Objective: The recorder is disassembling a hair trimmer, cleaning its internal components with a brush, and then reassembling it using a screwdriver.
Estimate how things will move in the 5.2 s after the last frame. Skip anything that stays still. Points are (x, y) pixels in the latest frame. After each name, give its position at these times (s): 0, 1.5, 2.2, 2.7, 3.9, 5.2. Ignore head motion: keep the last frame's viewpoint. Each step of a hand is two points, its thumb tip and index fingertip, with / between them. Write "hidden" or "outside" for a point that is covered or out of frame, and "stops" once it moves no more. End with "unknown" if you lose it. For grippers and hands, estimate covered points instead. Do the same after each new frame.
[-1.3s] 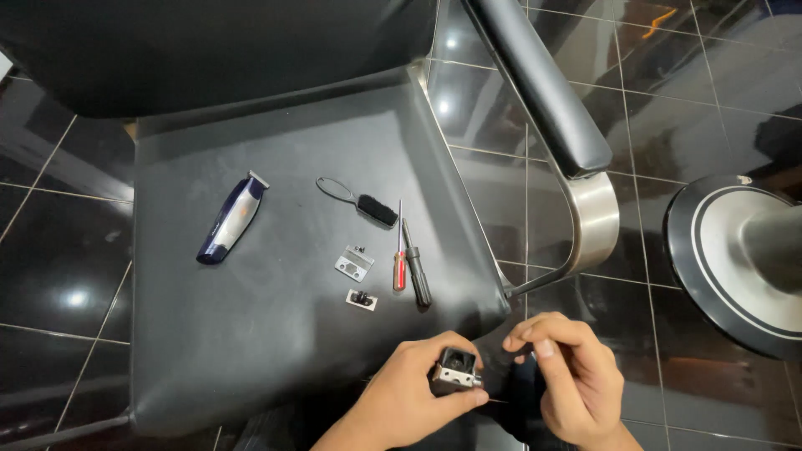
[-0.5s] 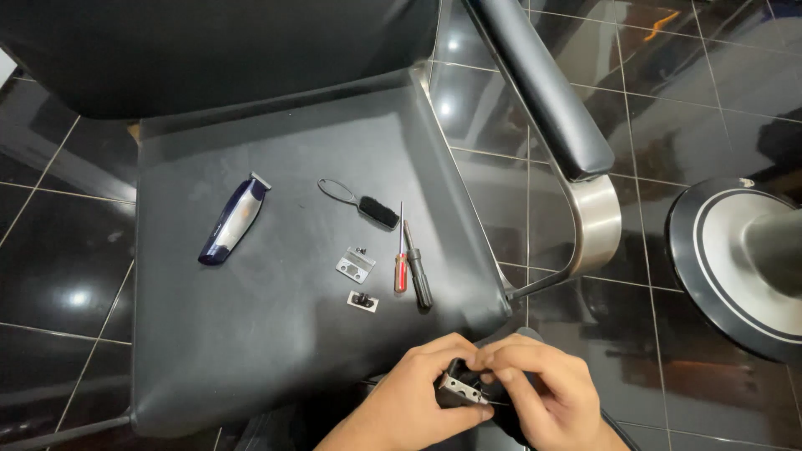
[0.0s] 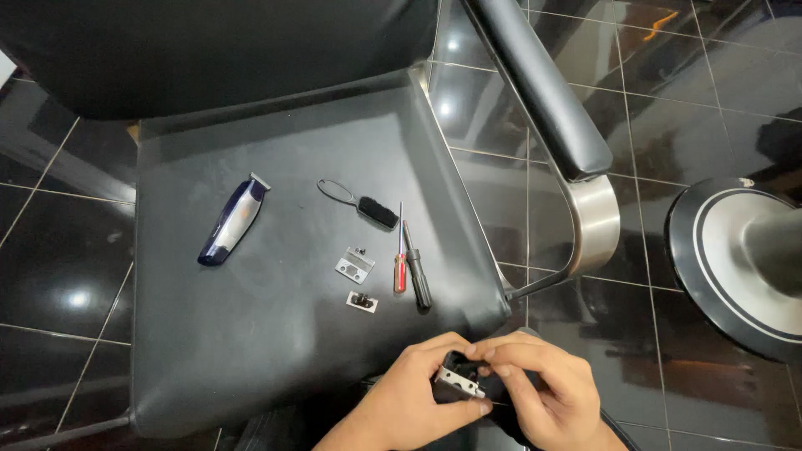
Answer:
left hand: (488, 410)/(480, 375) (481, 395)/(478, 363) (477, 391)/(481, 345) (479, 398)/(484, 353) (473, 394)/(490, 355) (476, 397)/(481, 355)
right hand: (503, 359)/(492, 353) (498, 352)/(484, 338) (509, 349)/(501, 340) (500, 364)/(490, 358) (513, 373)/(503, 369) (506, 355)/(496, 353)

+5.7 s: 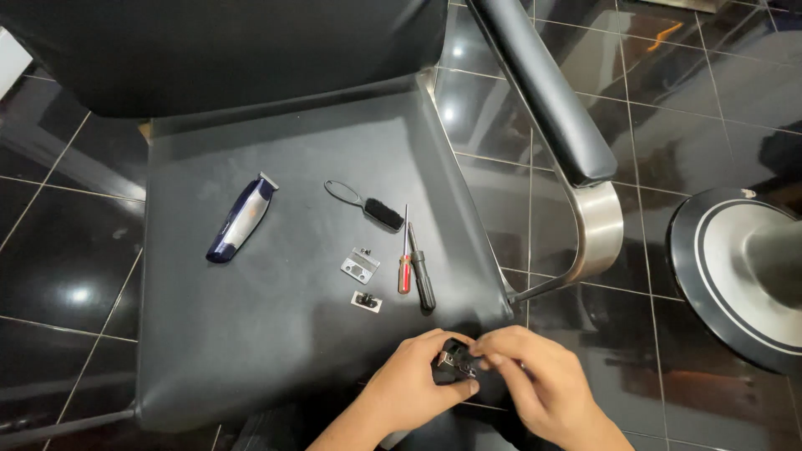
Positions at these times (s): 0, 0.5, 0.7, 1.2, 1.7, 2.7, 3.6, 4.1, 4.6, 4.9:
black hair clipper body: (455, 362) (454, 364) (450, 369) (454, 372) (460, 393) (452, 392) (457, 352) (480, 345) (548, 337) (580, 315)
small black cleaning brush: hidden hidden hidden hidden hidden hidden (504, 338) (526, 343) (623, 328) (662, 270)
left hand: (475, 389)/(475, 353) (476, 393)/(478, 360) (476, 394)/(472, 362) (479, 390)/(476, 354) (467, 424)/(466, 373) (462, 427)/(455, 393) (481, 367)/(473, 327) (499, 356)/(499, 310) (583, 347)/(576, 302) (623, 329)/(601, 291)
right hand: (496, 355)/(486, 349) (493, 354)/(483, 358) (477, 368)/(466, 366) (479, 375)/(470, 371) (475, 339)/(470, 332) (461, 354)/(457, 353) (522, 328)/(518, 319) (543, 335)/(538, 325) (648, 312)/(642, 301) (671, 271)/(669, 247)

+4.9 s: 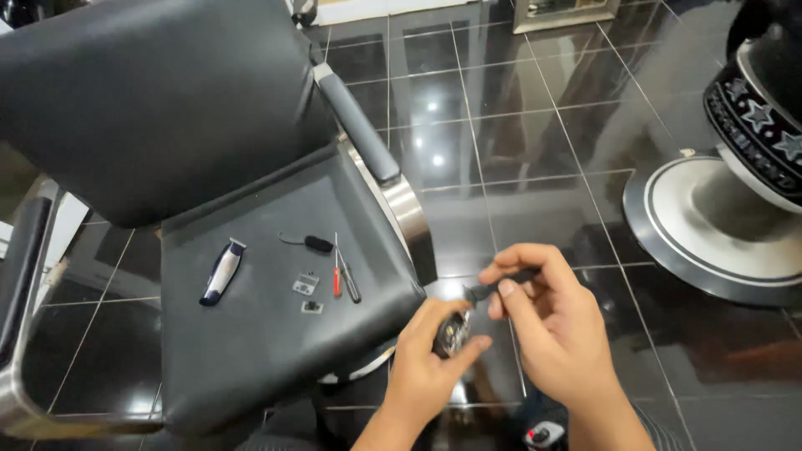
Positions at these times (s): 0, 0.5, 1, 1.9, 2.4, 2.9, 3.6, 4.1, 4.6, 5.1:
black hair clipper body: (451, 335) (471, 298) (491, 265) (518, 224) (527, 217) (564, 215) (559, 219) (555, 220) (538, 224) (436, 232)
small black cleaning brush: (497, 286) (534, 268) (555, 245) (573, 229) (597, 241) (621, 220) hidden hidden (605, 257) hidden
left hand: (488, 341)/(467, 309) (502, 310)/(484, 279) (513, 279)/(501, 247) (530, 245)/(527, 193) (550, 234)/(536, 184) (570, 234)/(575, 177) (545, 234)/(574, 185) (553, 232)/(567, 185) (535, 246)/(546, 186) (439, 249)/(434, 183)
right hand: (504, 285)/(499, 264) (538, 270)/(537, 249) (557, 248)/(558, 229) (584, 237)/(593, 219) (600, 246)/(621, 234) (632, 225)/(650, 207) (593, 241)/(604, 234) (586, 236)/(590, 232) (585, 241)/(591, 234) (475, 239)/(479, 239)

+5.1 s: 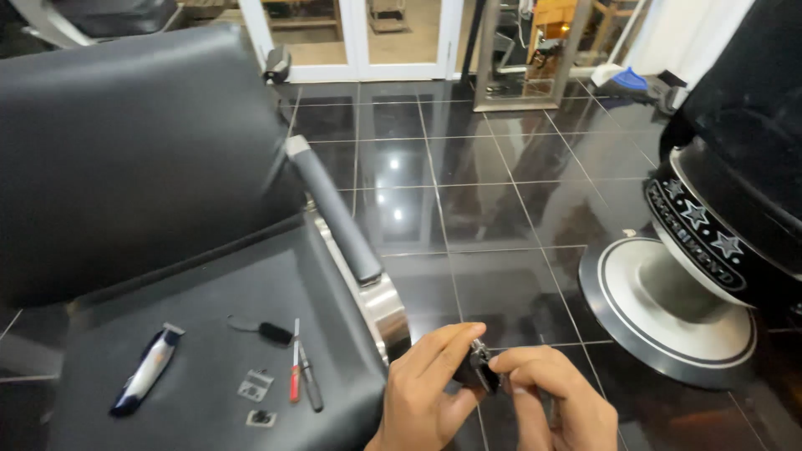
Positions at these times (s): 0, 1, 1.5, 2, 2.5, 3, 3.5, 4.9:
black hair clipper body: (477, 368) (346, 379) (329, 365) (309, 360) (300, 356) (286, 356) (283, 356) (343, 373)
small black cleaning brush: hidden hidden hidden hidden hidden (323, 373) (352, 322) (383, 323)
left hand: (479, 380)/(475, 325) (368, 390)/(339, 338) (343, 374)/(317, 329) (331, 360)/(291, 323) (326, 347)/(281, 322) (313, 339)/(267, 317) (306, 337)/(257, 316) (357, 380)/(373, 308)
right hand: (514, 373)/(519, 378) (381, 381)/(362, 369) (368, 372)/(356, 368) (343, 363)/(328, 356) (338, 367)/(320, 366) (349, 367)/(330, 361) (355, 319)/(357, 303) (398, 315)/(390, 312)

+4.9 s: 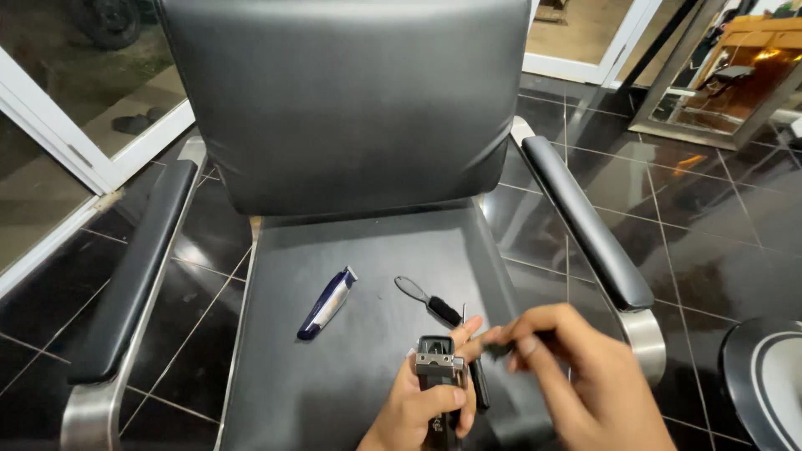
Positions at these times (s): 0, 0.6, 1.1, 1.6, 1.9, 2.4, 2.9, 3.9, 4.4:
black hair clipper body: (437, 380) (454, 395) (459, 396) (445, 391) (443, 388) (431, 381) (439, 379) (452, 385) (448, 384)
small black cleaning brush: (504, 347) (544, 338) (511, 363) (504, 353) (484, 354) (491, 320) (510, 325) (488, 360) (482, 359)
left hand: (458, 393)/(474, 324) (469, 420)/(491, 344) (470, 436)/(505, 357) (459, 415)/(490, 337) (454, 417)/(486, 337) (442, 403)/(470, 323) (457, 398)/(470, 333) (462, 379)/(457, 351) (461, 379)/(455, 348)
right hand: (522, 345)/(514, 338) (567, 343)/(558, 319) (521, 358)/(523, 340) (518, 348)/(517, 346) (505, 349)/(502, 352) (511, 326)/(503, 313) (524, 327)/(520, 315) (513, 376)/(508, 364) (494, 369)/(494, 358)

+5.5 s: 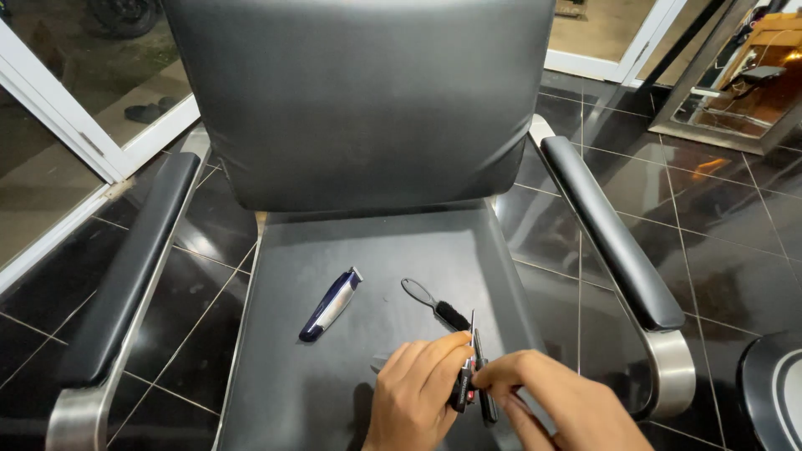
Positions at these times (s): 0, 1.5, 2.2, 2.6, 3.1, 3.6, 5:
black hair clipper body: (461, 387) (450, 396) (451, 398) (451, 396) (446, 394) (446, 398) (400, 379)
small black cleaning brush: hidden (523, 417) (497, 429) (487, 443) (484, 433) hidden (455, 382)
left hand: (465, 375)/(462, 347) (468, 377)/(458, 352) (467, 382)/(459, 351) (468, 382)/(460, 350) (467, 384)/(454, 348) (471, 385)/(454, 350) (417, 365)/(414, 343)
right hand: (504, 405)/(491, 385) (542, 432)/(561, 431) (507, 450)/(534, 449) outside outside (515, 411)/(526, 411) (460, 353)/(471, 350)

